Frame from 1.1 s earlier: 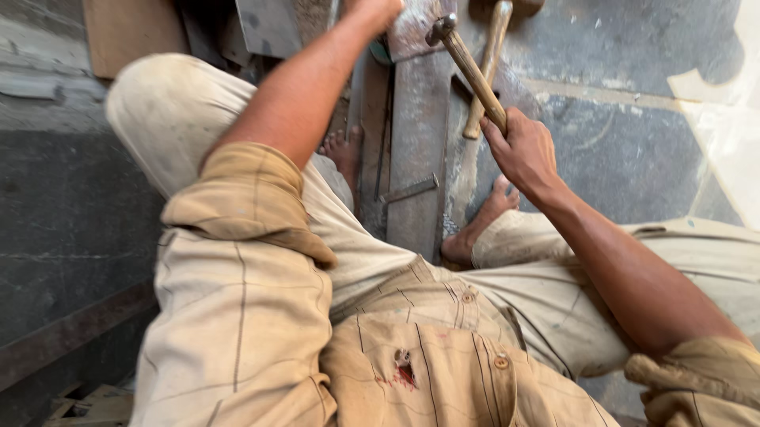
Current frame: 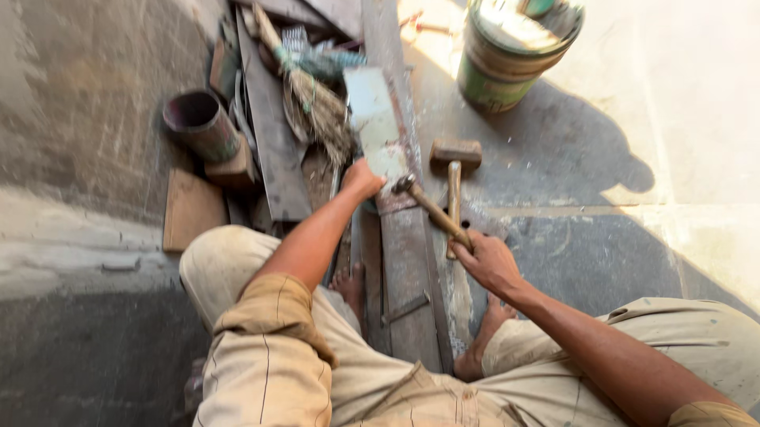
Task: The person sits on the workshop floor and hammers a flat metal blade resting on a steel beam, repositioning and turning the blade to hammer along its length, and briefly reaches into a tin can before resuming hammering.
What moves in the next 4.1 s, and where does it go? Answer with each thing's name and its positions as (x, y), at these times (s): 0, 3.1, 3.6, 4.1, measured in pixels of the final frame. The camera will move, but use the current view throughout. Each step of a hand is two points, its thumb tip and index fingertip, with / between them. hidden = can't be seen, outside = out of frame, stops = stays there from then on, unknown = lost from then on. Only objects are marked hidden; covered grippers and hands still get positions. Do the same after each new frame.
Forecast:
small ball-peen hammer with wooden handle: (437, 215) (472, 227) (467, 219) (463, 211)
flat rusty metal blade, pale green on one side: (380, 136) (412, 239) (413, 245) (420, 237)
left hand: (388, 178)/(374, 164) (405, 255)/(388, 235) (406, 258)/(393, 237) (406, 262)/(420, 202)
right hand: (454, 244)/(463, 249) (460, 225)/(472, 229) (464, 217)/(474, 232) (453, 214)/(457, 218)

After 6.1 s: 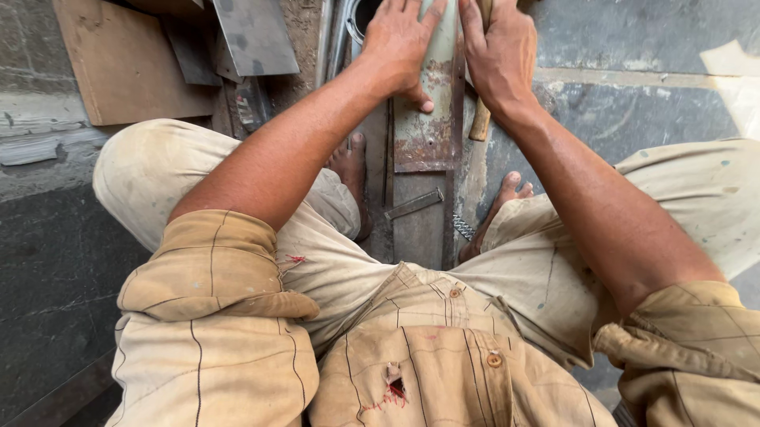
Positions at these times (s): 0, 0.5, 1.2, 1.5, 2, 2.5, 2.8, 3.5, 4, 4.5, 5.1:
small ball-peen hammer with wooden handle: (484, 9) outside outside outside outside outside outside outside outside outside outside
flat rusty metal blade, pale green on one side: (432, 74) (434, 71) (432, 59) (434, 48) (434, 42) (427, 38) (429, 36) (429, 32) (427, 10) (436, 15) (433, 24)
left hand: (426, 106)/outside (424, 112)/outside (422, 110)/outside (421, 105)/outside (421, 105)/outside (421, 109)/outside (424, 107)/outside (428, 102)/(469, 33) (411, 6)/outside (410, 22)/outside (418, 26)/outside
right hand: outside/(480, 13) (450, 5)/(473, 10) (472, 18)/(489, 34) (478, 21)/(502, 41) (476, 26)/(494, 42) (477, 14)/(493, 39) (475, 23)/(496, 46) (482, 20)/(496, 44) outside/(560, 27) outside/(571, 30) (532, 16)/(538, 51)

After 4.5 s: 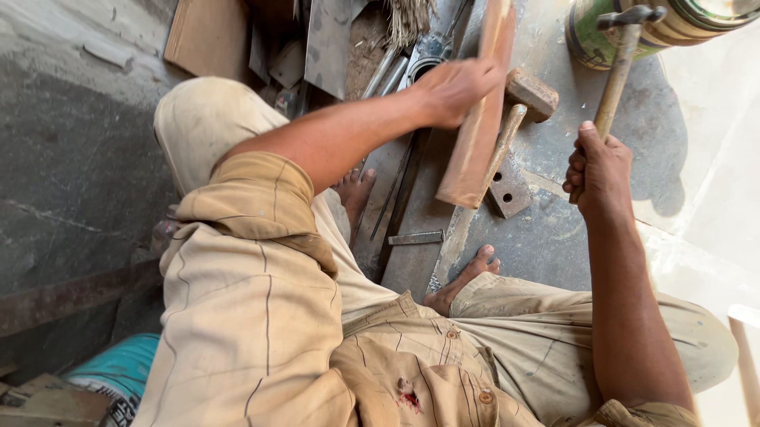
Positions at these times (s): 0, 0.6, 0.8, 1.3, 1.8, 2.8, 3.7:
small ball-peen hammer with wooden handle: (614, 89) (618, 87) (622, 67) (601, 87) (579, 75) (537, 93) (533, 89)
flat rusty metal blade, pale green on one side: (482, 104) (475, 109) (473, 109) (463, 131) (464, 132) (459, 136) (457, 136)
left hand: (460, 101)/(484, 82) (465, 106)/(443, 71) (473, 113)/(440, 89) (459, 136)/(435, 72) (459, 140)/(453, 65) (457, 140)/(459, 73) (458, 141)/(463, 74)
right hand: (587, 121)/(585, 147) (563, 127)/(558, 154) (564, 118)/(559, 147) (540, 124)/(542, 149) (519, 109)/(520, 128) (503, 136)/(509, 150) (496, 132)/(506, 144)

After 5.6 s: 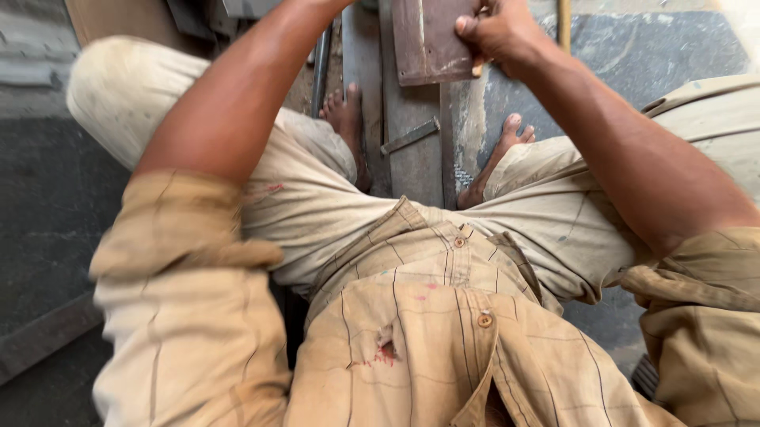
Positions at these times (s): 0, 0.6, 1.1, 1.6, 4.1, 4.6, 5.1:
small ball-peen hammer with wooden handle: (564, 21) (564, 21) (564, 21) (564, 21) (461, 27) (458, 31) (472, 34)
flat rusty metal blade, pale green on one side: (435, 26) outside (458, 1) (396, 31) hidden hidden (398, 61)
left hand: (402, 11)/outside outside outside outside unknown
right hand: (454, 19)/(456, 27) outside outside/(493, 1) outside/(517, 10) (481, 41)/(493, 51) (473, 49)/(495, 59) (470, 49)/(488, 51)

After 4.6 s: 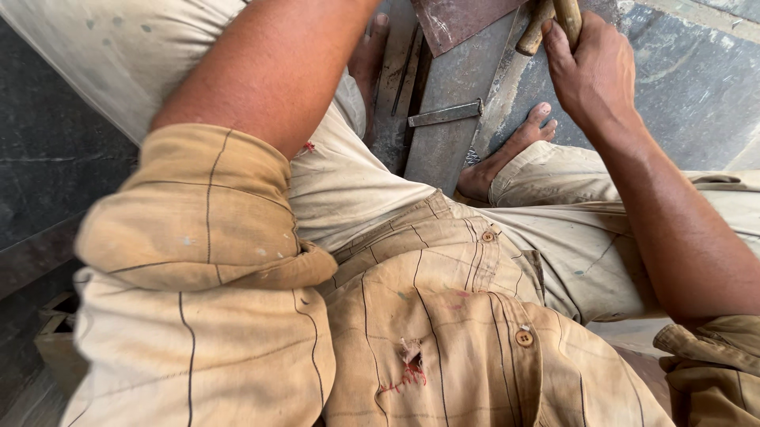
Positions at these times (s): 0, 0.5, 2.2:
small ball-peen hammer with wooden handle: (568, 14) (559, 14) outside
right hand: (551, 26)/(566, 45) (547, 25)/(560, 31) (532, 8)/(540, 29)

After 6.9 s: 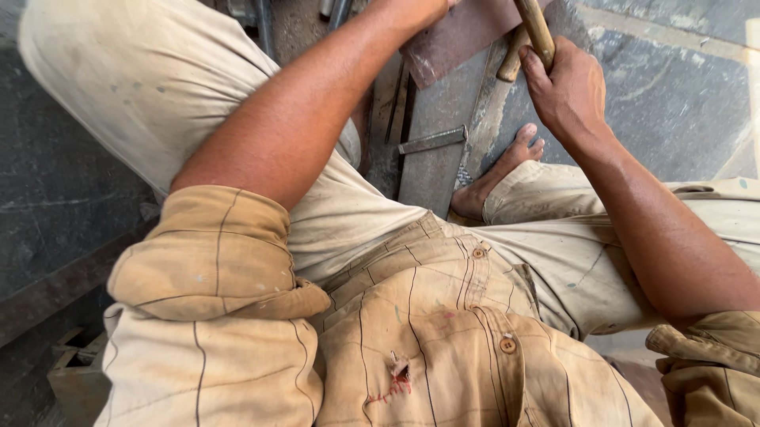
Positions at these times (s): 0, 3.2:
small ball-peen hammer with wooden handle: (534, 26) (579, 60)
right hand: (523, 50)/(543, 69) (553, 44)/(555, 75)

